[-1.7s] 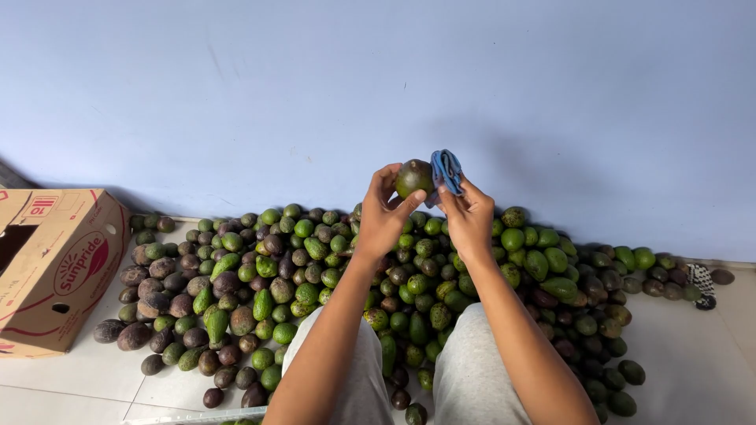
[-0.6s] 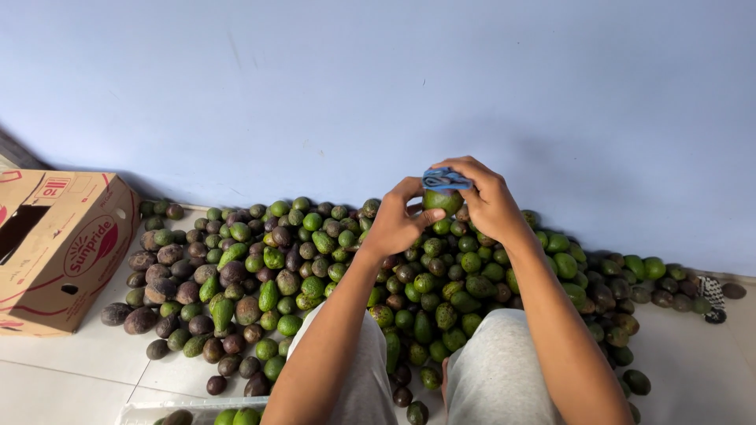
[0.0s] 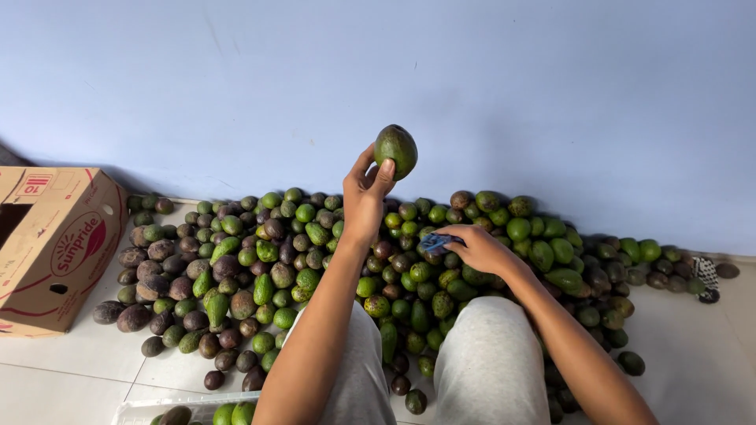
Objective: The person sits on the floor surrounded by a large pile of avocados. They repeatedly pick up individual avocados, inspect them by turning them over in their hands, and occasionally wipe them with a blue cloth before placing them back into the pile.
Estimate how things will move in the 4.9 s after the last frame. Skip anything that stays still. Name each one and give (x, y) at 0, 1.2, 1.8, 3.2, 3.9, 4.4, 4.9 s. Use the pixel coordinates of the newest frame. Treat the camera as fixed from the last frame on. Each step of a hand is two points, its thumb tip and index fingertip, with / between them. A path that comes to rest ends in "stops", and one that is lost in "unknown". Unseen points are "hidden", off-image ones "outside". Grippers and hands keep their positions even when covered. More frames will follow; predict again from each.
dark green-purple avocado: (396, 151) (419, 161) (449, 180) hidden hidden hidden hidden
blue cloth: (438, 242) (471, 264) stops
left hand: (392, 160)/(386, 140) (409, 169)/(407, 141) (445, 195)/(437, 155) unknown
right hand: (446, 243)/(433, 232) (459, 180)/(452, 149) (455, 204)/(467, 153) (455, 240)/(444, 225) (454, 246)/(447, 239) (424, 230)/(414, 231) (373, 253)/(374, 254)

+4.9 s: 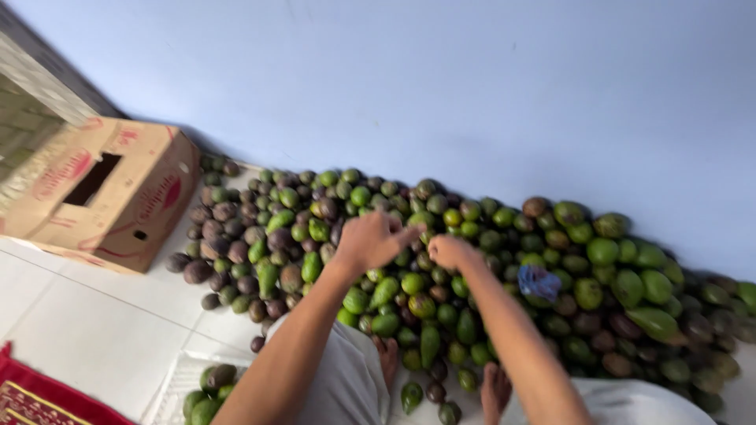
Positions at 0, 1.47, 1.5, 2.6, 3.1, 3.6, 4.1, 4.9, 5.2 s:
bright green speckled avocado: hidden (461, 197) (463, 197) (522, 190) (516, 187) (524, 185) stops
left hand: (420, 231)/(395, 252) (444, 187)/(467, 221) (446, 185)/(468, 214) (534, 214)/(521, 161) (526, 208)/(511, 157) (528, 201)/(512, 154) (534, 215)/(513, 160) (533, 208)/(514, 164) (521, 195)/(510, 160)
right hand: (428, 255)/(429, 255) (472, 174)/(454, 170) (473, 179)/(455, 167) (525, 215)/(537, 163) (520, 211)/(533, 157) (535, 211)/(547, 161) (539, 207)/(547, 159) (544, 206)/(554, 157) (543, 206)/(548, 160)

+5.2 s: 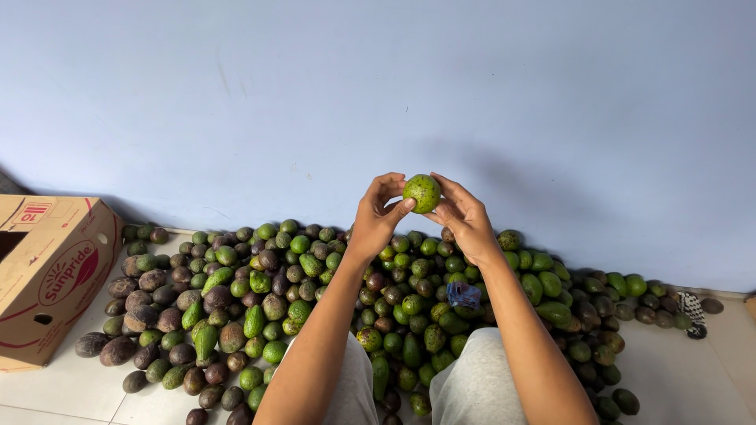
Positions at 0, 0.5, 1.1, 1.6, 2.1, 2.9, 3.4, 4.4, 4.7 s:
left hand: (416, 197)/(407, 176) (420, 206)/(409, 178) (426, 208)/(411, 178) stops

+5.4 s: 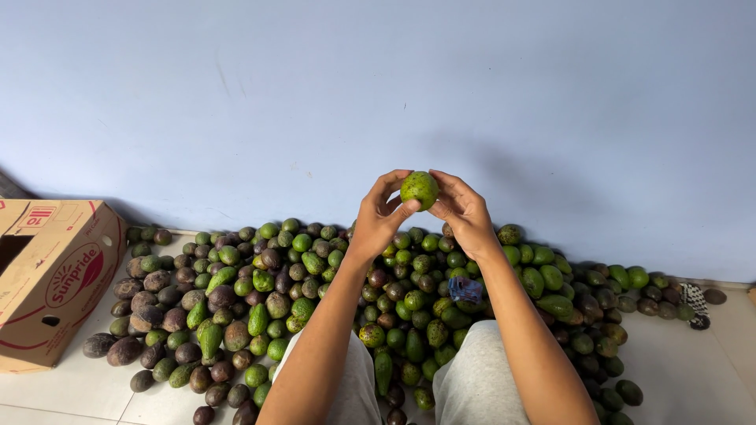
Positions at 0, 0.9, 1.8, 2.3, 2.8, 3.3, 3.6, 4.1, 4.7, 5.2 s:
left hand: (423, 203)/(409, 170) (426, 207)/(410, 171) (420, 199)/(407, 168) (408, 189)/(403, 173) (418, 205)/(414, 168) (417, 199)/(411, 178) (401, 186)/(397, 176) stops

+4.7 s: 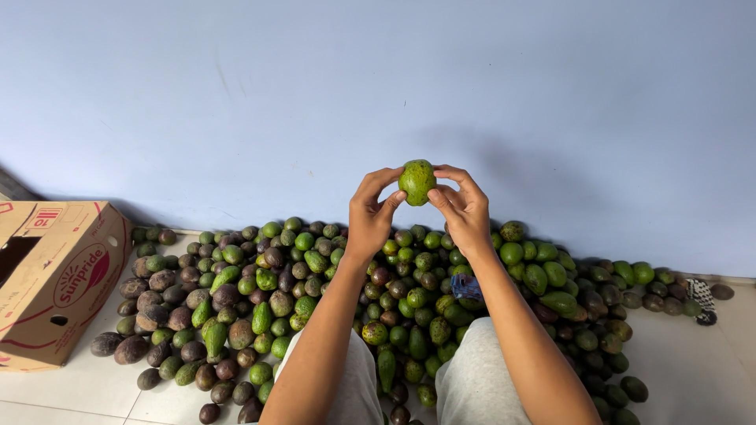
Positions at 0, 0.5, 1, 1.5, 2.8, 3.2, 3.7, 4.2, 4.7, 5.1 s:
left hand: (402, 186)/(401, 169) (396, 184)/(400, 166) (403, 184)/(395, 176) (397, 181)/(396, 170) (419, 191)/(402, 165) (426, 195)/(408, 164) (424, 195)/(408, 165) stops

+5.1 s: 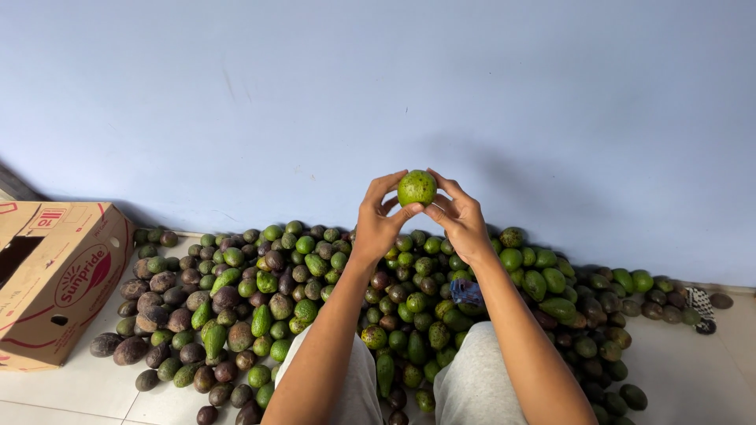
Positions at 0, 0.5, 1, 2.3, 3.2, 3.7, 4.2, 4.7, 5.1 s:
blue cloth: (467, 293) (467, 293) (467, 293) (467, 293) (467, 293) (456, 285) (465, 248) (452, 191) (454, 188)
bright green speckled avocado: (416, 189) (419, 185) (419, 185) (419, 187) (420, 193) (396, 177) (386, 175) (396, 176) (415, 182)
left hand: (423, 203)/(405, 170) (422, 201)/(405, 168) (415, 195)/(398, 167) (431, 208)/(411, 169) (432, 212)/(415, 173) (406, 191)/(377, 170) (396, 186)/(368, 171) (406, 187)/(380, 172) (421, 195)/(398, 176)
right hand: (429, 202)/(431, 170) (430, 200)/(432, 168) (431, 203)/(433, 168) (423, 208)/(432, 170) (452, 201)/(433, 175) (449, 307)/(447, 299) (468, 251)/(475, 236) (442, 180)/(448, 180) (455, 195)/(459, 183)

